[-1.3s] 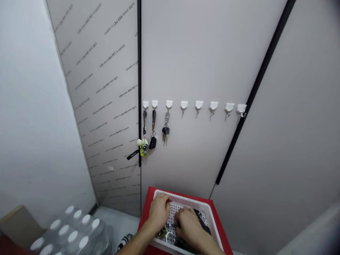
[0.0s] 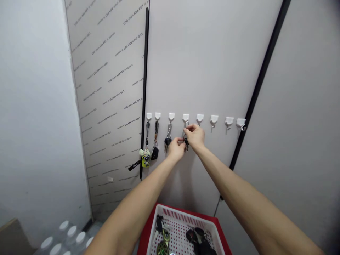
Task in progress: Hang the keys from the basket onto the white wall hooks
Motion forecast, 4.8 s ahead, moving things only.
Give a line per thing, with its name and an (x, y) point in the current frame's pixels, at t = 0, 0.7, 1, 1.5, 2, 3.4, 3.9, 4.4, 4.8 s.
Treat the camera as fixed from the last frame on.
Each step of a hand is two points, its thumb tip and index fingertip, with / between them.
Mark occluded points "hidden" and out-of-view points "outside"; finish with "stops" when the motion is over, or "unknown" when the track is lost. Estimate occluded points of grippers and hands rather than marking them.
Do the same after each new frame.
black-headed keys on small ring: hidden hidden (167, 224) (169, 228) (168, 228) (181, 227) (186, 228) (184, 232) (185, 225)
left hand: (185, 144)/(184, 141) (174, 189)/(175, 185) (167, 224)/(173, 220) (167, 226)/(170, 230) (164, 228)/(168, 228) (177, 211)/(175, 211) (183, 228)/(185, 228) (180, 225)/(182, 227) (185, 217)/(186, 218)
right hand: (185, 129)/(185, 129) (191, 187)/(188, 186) (199, 238)/(196, 238) (197, 248)/(192, 240) (196, 249)/(191, 241) (185, 236)/(182, 232) (188, 227)/(185, 224) (188, 234)/(184, 228) (188, 219)/(187, 222)

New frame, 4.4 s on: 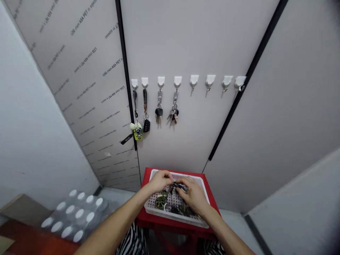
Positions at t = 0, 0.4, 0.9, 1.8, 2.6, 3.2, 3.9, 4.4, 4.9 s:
black-headed keys on small ring: (176, 186) (176, 182) (185, 118) (191, 99) stops
keys with round black fob: hidden hidden hidden hidden (184, 193) (183, 191) (195, 149) (207, 98) (205, 100)
left hand: (172, 182)/(173, 183) (177, 176)/(177, 177) (181, 118)/(179, 114) (177, 135)/(178, 129) (175, 189)/(179, 190) (179, 184)/(180, 184) (193, 150)/(194, 147) (207, 104)/(207, 97) (195, 130)/(195, 123)
right hand: (178, 188)/(175, 184) (179, 177)/(178, 179) (189, 110)/(189, 114) (199, 122)/(196, 119) (189, 191)/(186, 190) (188, 189)/(184, 187) (200, 143)/(199, 145) (215, 88)/(214, 91) unknown

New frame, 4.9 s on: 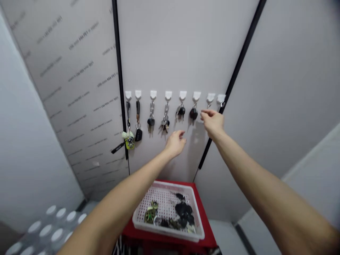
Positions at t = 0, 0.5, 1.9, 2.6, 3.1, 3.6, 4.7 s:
bunch of black-headed keys: (181, 209) (181, 209) (178, 196) (191, 165) (208, 112) (206, 116) (206, 116)
left hand: (184, 142)/(184, 135) (171, 203)/(175, 196) (162, 189)/(166, 184) (189, 163)/(190, 159) (208, 119)/(206, 112) (198, 138)/(197, 130) (175, 200)/(177, 194)

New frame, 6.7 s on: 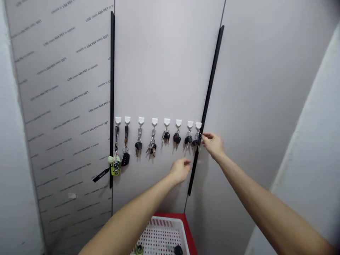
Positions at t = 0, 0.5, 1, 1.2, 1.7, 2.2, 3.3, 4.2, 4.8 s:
keychain with lime-green charm: (115, 162) (115, 162) (115, 162) (115, 162) (115, 162) (115, 162) (117, 164) (99, 155) (102, 153)
black car fob on braided strap: (125, 153) (125, 153) (125, 153) (125, 153) (125, 153) (125, 153) (125, 153) (103, 143) (110, 137)
small key bunch with silver clip: (139, 145) (139, 145) (139, 145) (139, 145) (139, 145) (139, 145) (134, 143) (145, 157) (155, 170)
left hand: (188, 166)/(190, 163) (157, 204)/(160, 200) (154, 210)/(157, 205) (151, 204)/(151, 190) (156, 153)/(144, 126) (161, 157)/(157, 142) (122, 137)/(122, 138) (117, 123)/(115, 123) (123, 119)/(120, 125)

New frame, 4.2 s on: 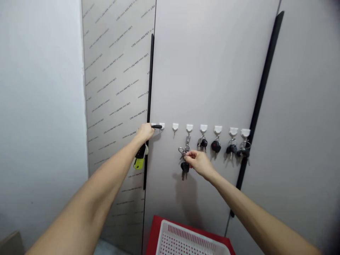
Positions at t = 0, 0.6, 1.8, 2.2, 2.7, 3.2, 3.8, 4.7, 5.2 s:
keychain with lime-green charm: (140, 158) (142, 157) (174, 244) (176, 247) stops
black car fob on braided strap: (142, 147) (148, 143) (189, 242) hidden hidden hidden hidden hidden hidden
small key bunch with silver clip: (184, 166) (196, 181) outside outside stops
large key bunch with silver clip: (187, 147) (187, 147) (187, 147) (189, 153) (198, 152) (198, 144) (185, 149) (191, 139) (186, 139)
black-headed keys on small ring: (202, 143) (202, 143) (202, 143) (202, 143) (202, 143) (198, 142) (193, 141) (197, 128) (195, 133)
keys with round black fob: (216, 146) (216, 146) (216, 146) (216, 147) hidden hidden (196, 136) (199, 121) (198, 126)
left hand: (155, 130)/(152, 130) (160, 126)/(156, 131) outside (191, 160)/(184, 152) (196, 142)/(199, 145) (201, 138)/(200, 140) (191, 141)/(190, 142) (193, 130)/(192, 131) (192, 130)/(190, 131)
right hand: (186, 158)/(186, 159) (196, 173)/(196, 174) outside (217, 153)/(218, 146) unknown

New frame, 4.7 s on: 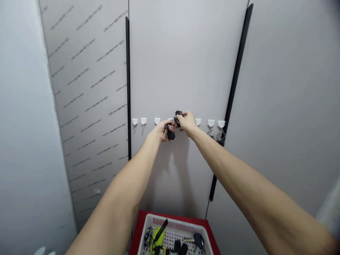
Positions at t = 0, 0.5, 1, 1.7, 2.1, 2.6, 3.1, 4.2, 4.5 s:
large key bunch with silver clip: (169, 132) (165, 133) (172, 204) hidden hidden hidden hidden hidden hidden
black-headed keys on small ring: (177, 122) (175, 127) (185, 196) hidden hidden hidden hidden hidden hidden
keys with round black fob: (179, 115) (177, 120) (185, 185) (195, 246) (195, 246) (195, 246) hidden hidden hidden
bunch of black-headed keys: (210, 136) (210, 136) (210, 136) (210, 136) (218, 133) (206, 176) (186, 250) hidden hidden
black-headed keys on large ring: (220, 140) (220, 140) (220, 140) (222, 142) (230, 137) (215, 177) (195, 251) hidden hidden
left hand: (173, 123)/(171, 125) (172, 124)/(169, 125) (178, 192)/(180, 200) (208, 156)/(200, 152) (213, 137)/(213, 140) (201, 180)/(202, 183) (183, 233)/(186, 234) (173, 191)/(175, 215) (177, 254)/(176, 247)
right hand: (177, 116)/(179, 116) (175, 119)/(176, 120) (183, 186)/(182, 185) (222, 148)/(226, 144) (229, 139)/(228, 140) (216, 176)/(215, 176) (198, 241)/(198, 248) (192, 196)/(197, 219) (191, 239)/(192, 246)

